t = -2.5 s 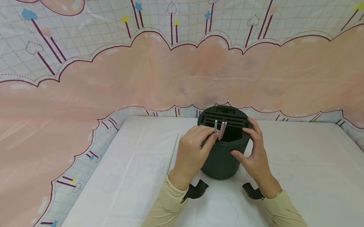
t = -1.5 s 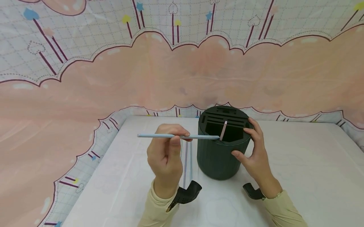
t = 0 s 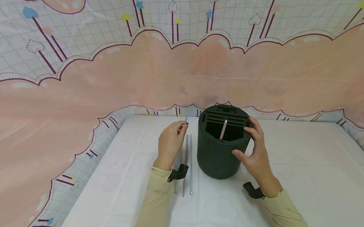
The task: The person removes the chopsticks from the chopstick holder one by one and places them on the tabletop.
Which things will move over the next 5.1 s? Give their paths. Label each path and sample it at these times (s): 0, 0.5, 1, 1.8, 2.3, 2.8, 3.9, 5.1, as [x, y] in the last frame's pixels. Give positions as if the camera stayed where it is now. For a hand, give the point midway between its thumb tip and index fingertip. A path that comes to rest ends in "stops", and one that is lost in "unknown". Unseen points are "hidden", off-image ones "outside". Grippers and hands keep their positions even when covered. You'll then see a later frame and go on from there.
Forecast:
light blue chopstick: [183, 140] [181, 145] [179, 154] hidden hidden hidden hidden hidden
pink chopstick: [224, 130] [224, 130] [224, 130] [224, 130] [224, 130] [224, 130] [224, 130] [214, 129]
left hand: [183, 125] [180, 132] [178, 141] [178, 138] [187, 132] [191, 131] [219, 136] [215, 133]

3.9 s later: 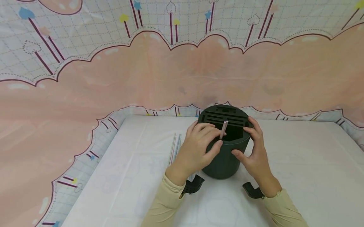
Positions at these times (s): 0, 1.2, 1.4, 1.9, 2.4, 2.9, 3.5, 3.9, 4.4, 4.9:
pink chopstick: [223, 130] [212, 131] [206, 131] [174, 127] [167, 126] [179, 126] [178, 129] [176, 134] [175, 146] [177, 157]
left hand: [217, 138] [213, 135] [207, 134] [176, 125] [169, 124] [179, 120] [176, 121] [175, 126] [174, 134] [176, 142]

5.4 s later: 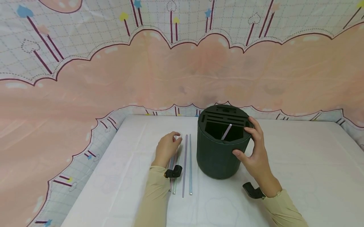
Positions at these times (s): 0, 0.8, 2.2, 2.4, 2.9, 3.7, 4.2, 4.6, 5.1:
purple chopstick: [226, 132] [226, 132] [226, 132] [222, 129] [214, 129] [198, 130] [197, 130] [197, 132] [170, 130]
left hand: [177, 136] [197, 126] [222, 143] [219, 140] [214, 137] [202, 132] [201, 132] [200, 133] [177, 128]

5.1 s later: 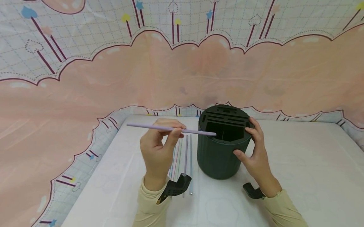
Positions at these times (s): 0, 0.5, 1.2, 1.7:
purple chopstick: [172, 129] [161, 123] [167, 132] [163, 146]
left hand: [178, 128] [167, 124] [167, 123] [161, 135]

